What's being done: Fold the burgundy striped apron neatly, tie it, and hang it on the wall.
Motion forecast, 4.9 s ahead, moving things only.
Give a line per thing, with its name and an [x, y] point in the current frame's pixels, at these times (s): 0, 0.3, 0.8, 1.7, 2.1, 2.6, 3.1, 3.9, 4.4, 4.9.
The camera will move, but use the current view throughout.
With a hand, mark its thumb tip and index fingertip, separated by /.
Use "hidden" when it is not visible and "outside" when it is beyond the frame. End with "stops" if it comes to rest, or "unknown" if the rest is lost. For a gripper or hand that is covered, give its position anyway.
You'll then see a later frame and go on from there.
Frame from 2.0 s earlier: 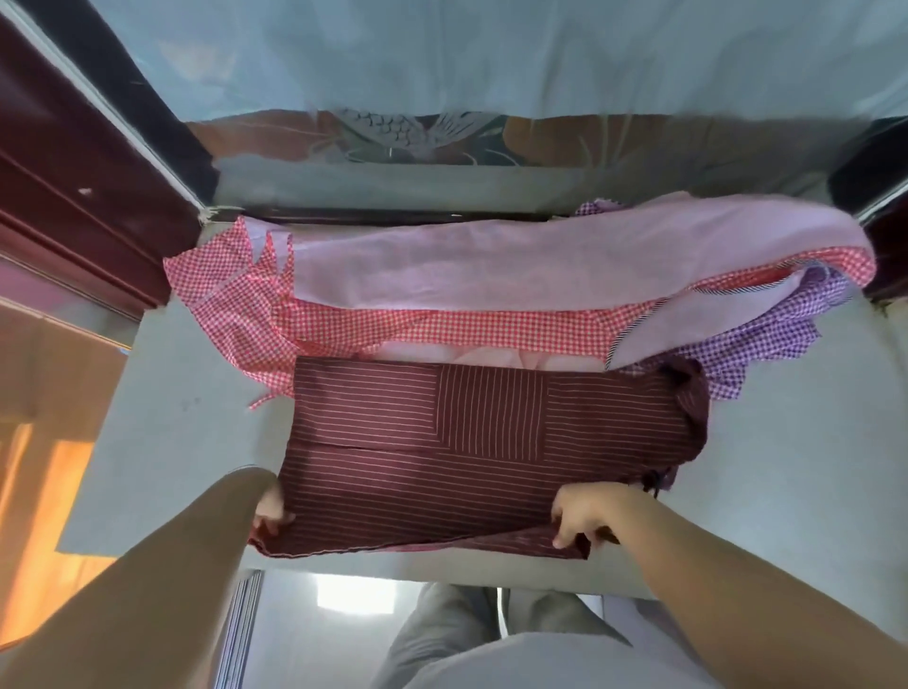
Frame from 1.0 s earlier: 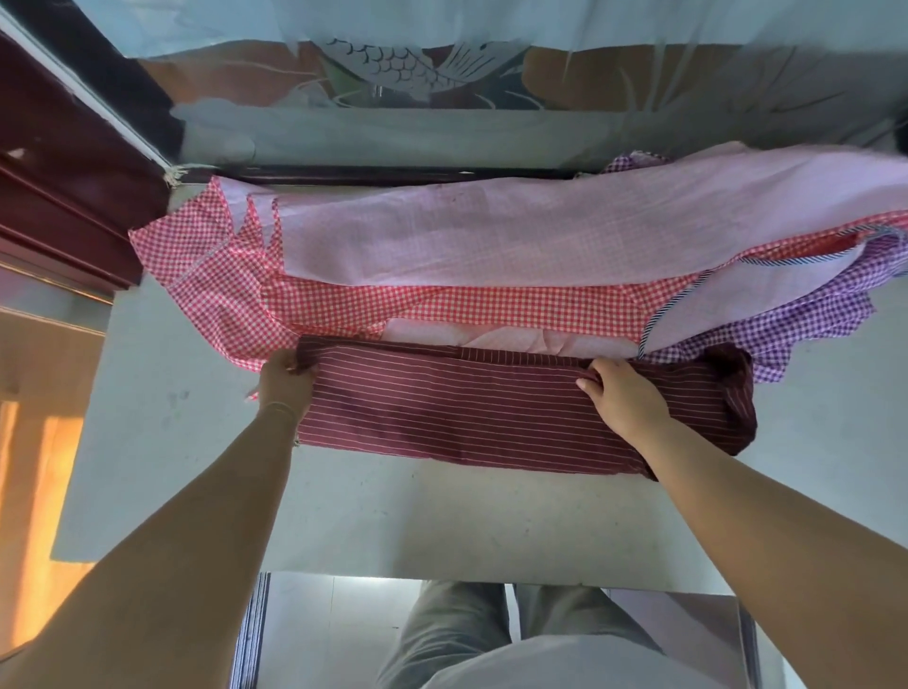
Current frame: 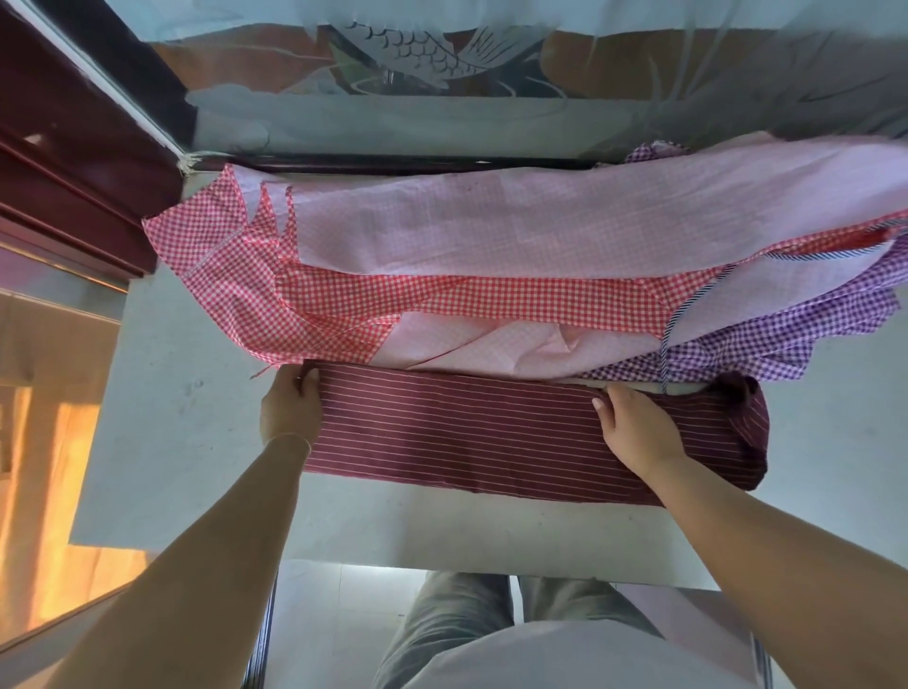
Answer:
burgundy striped apron: [518, 435] [521, 439] [500, 449] [514, 455] [523, 457] [534, 458] [568, 472] [535, 456] [547, 460] [537, 458]
left hand: [310, 370]/[311, 369] [365, 392]/[361, 371] [538, 498]/[550, 420] [596, 480]/[558, 418] [600, 498]/[561, 418] [611, 492]/[562, 423] stops
right hand: [598, 400]/[609, 405] [591, 398]/[604, 404] [616, 435]/[622, 446] [606, 535]/[602, 497] [739, 452]/[748, 458] [720, 476]/[698, 466] outside [737, 424]/[736, 411] [805, 433]/[806, 434] [694, 463]/[681, 434]

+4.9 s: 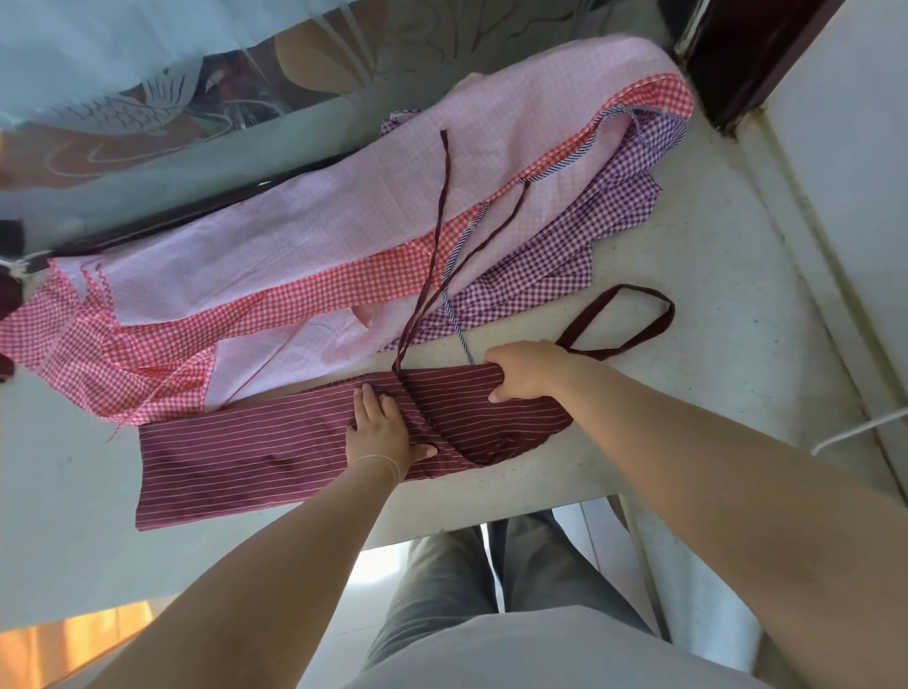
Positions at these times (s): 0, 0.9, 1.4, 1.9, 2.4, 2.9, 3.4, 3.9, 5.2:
burgundy striped apron: [343, 435] [349, 430] [347, 429] [347, 430] [348, 430] [362, 429] [373, 425] [374, 433] [322, 445]
left hand: [435, 444]/[380, 395] [436, 446]/[382, 395] [436, 444]/[381, 395] [435, 444]/[382, 395] [436, 444]/[382, 396] [437, 444]/[384, 395] [453, 421]/[437, 384] [532, 431]/[543, 390] [383, 401]/[406, 403]
right hand: [484, 396]/[484, 372] [559, 317]/[564, 312] [580, 333]/[580, 348] [525, 359]/[525, 358] [625, 310]/[647, 296] [772, 303]/[780, 295] [658, 375]/[674, 401] [572, 378]/[583, 384] [415, 370]/[436, 346]

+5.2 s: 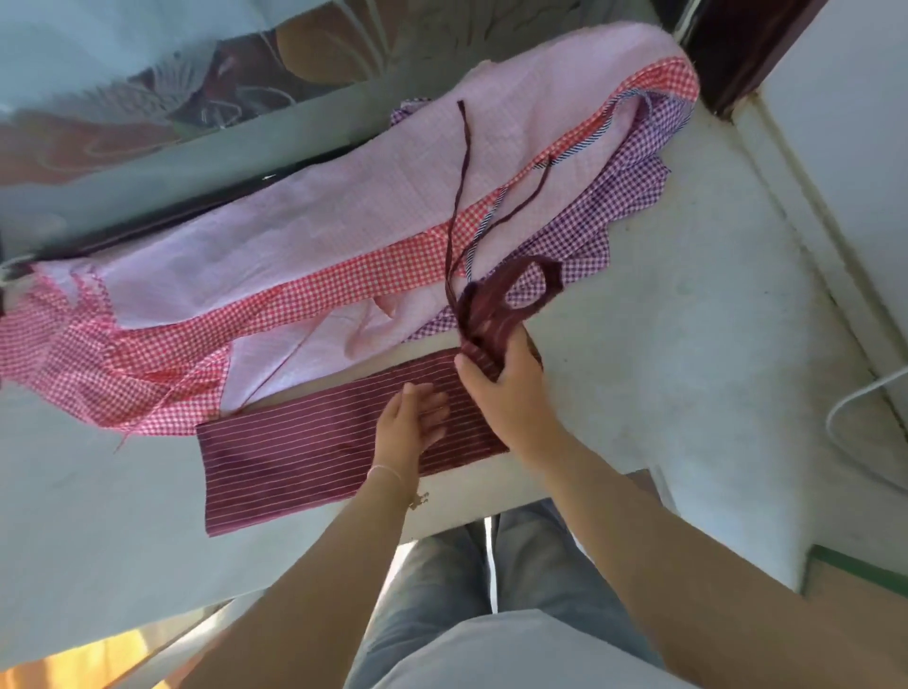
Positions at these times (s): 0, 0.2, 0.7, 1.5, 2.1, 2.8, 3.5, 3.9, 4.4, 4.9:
burgundy striped apron: [366, 433] [373, 423] [342, 440] [344, 439] [346, 439] [358, 437] [358, 437] [362, 442] [350, 437] [413, 409]
left hand: [420, 387]/[440, 389] [280, 423]/[346, 415] [319, 411]/[314, 412] [296, 422]/[279, 406] [335, 392]/[318, 406] [356, 467]/[347, 440] [217, 494]/[177, 458] [241, 467]/[229, 483] [236, 465]/[224, 445] [458, 410]/[425, 360]
right hand: [464, 349]/[482, 324] [369, 473]/[375, 415] [460, 402]/[454, 380] [427, 461]/[445, 394] [443, 462]/[449, 418] [405, 463]/[419, 392] [404, 464]/[420, 391] [340, 464]/[350, 410] [331, 440]/[351, 389] [455, 351]/[459, 385]

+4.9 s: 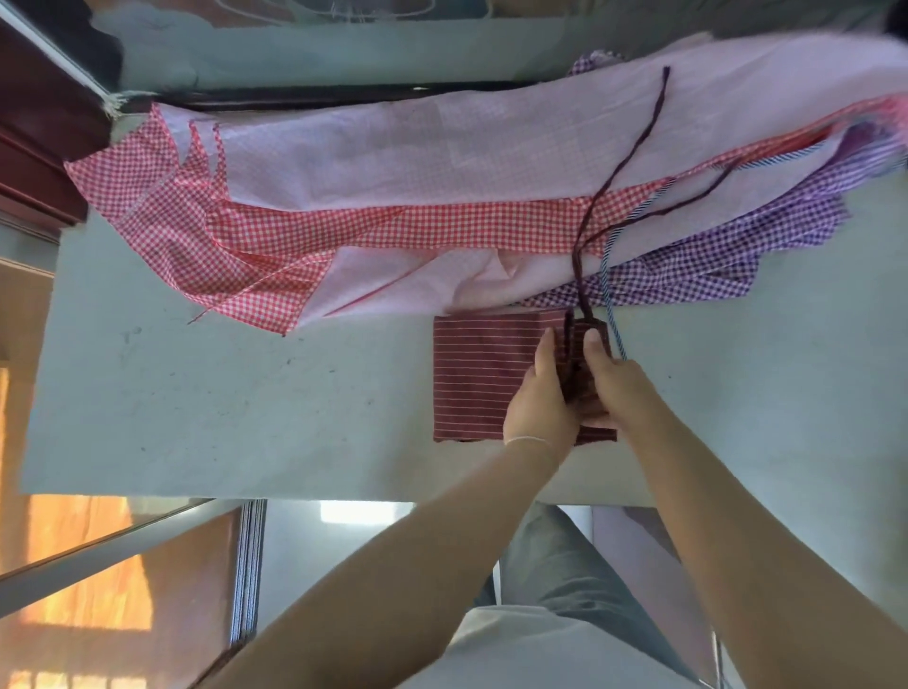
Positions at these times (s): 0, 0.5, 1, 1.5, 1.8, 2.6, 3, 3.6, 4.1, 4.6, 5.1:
burgundy striped apron: [514, 376] [553, 384] [562, 383] [581, 386] [573, 388] [597, 370] [594, 364] [581, 312] [600, 244] [620, 186] [613, 42]
left hand: [563, 392]/[546, 331] [532, 405]/[526, 366] [553, 421]/[549, 377] [557, 417]/[575, 394] [492, 393]/[562, 365] [565, 332]/[543, 344] [558, 338]/[549, 326] [627, 314]/[615, 331] [652, 260]/[634, 245] [631, 254]/[641, 204] [528, 147]/[544, 84]
right hand: [582, 333]/[563, 367] [614, 364]/[606, 378] [631, 363]/[638, 357] [599, 441]/[583, 418] [583, 466]/[581, 412] [644, 372]/[680, 364] [605, 406]/[611, 377] [597, 346]/[598, 344] [599, 273]/[591, 248] [648, 58]/[585, 54] unknown

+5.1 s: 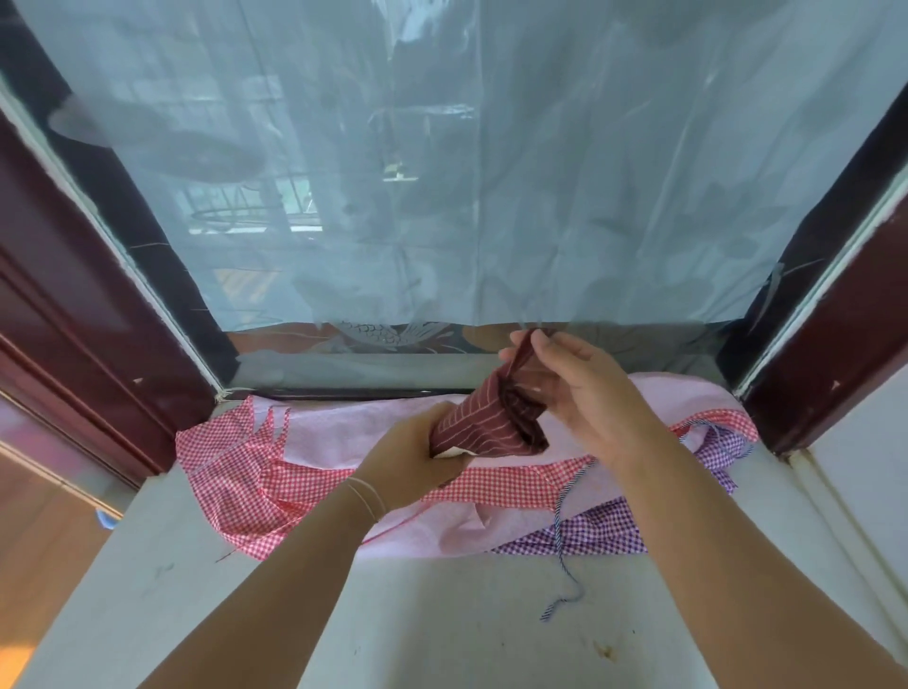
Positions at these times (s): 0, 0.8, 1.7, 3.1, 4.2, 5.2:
burgundy striped apron: [490, 422] [434, 409] [425, 357] [398, 333] [506, 413] [455, 304]
left hand: [467, 452]/[472, 427] [435, 451]/[438, 418] [445, 405]/[461, 369] [410, 343]/[391, 306] [478, 425]/[484, 355] [440, 324]/[437, 284]
right hand: [537, 333]/[509, 338] [476, 346]/[461, 340] [471, 367]/[460, 389] [564, 297]/[469, 370] [501, 274]/[488, 300] [476, 315]/[473, 341]

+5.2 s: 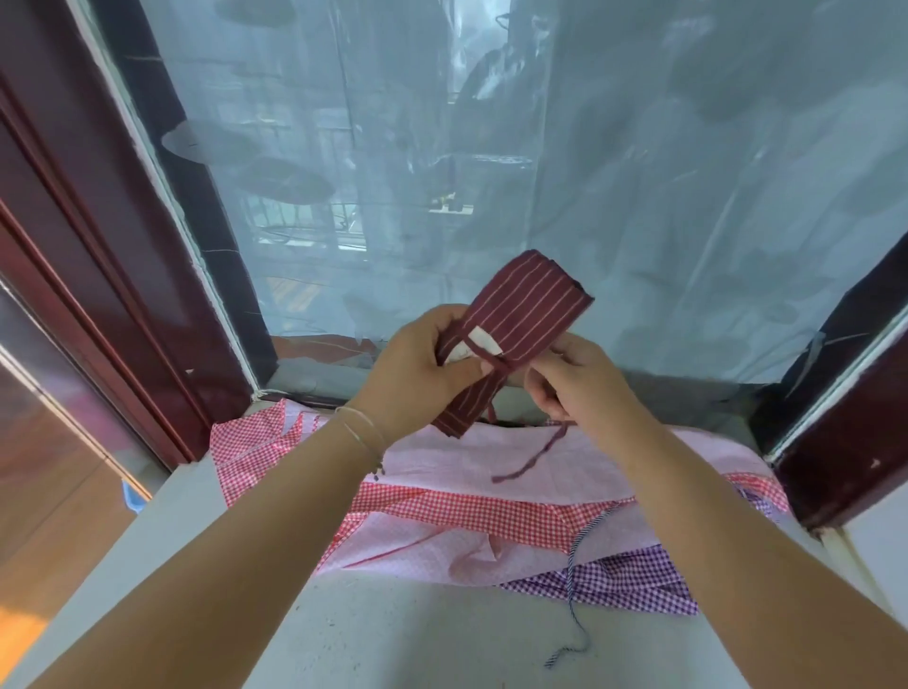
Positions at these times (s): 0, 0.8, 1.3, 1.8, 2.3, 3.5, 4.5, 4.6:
burgundy striped apron: [504, 338] [496, 468] [464, 355] [504, 463] [487, 376] [460, 480] [503, 492] [500, 489]
left hand: [489, 355]/[491, 318] [475, 459]/[492, 448] [461, 369]/[468, 353] [484, 461]/[507, 442] [470, 387]/[472, 376] [471, 424]/[488, 426] [507, 405]/[513, 406] [501, 405]/[504, 410]
right hand: [521, 350]/[516, 374] [566, 343]/[563, 368] [469, 430]/[469, 467] [506, 399]/[536, 429] [468, 397]/[486, 411] [496, 462]/[465, 445] [509, 367]/[504, 375] [497, 363]/[490, 374]

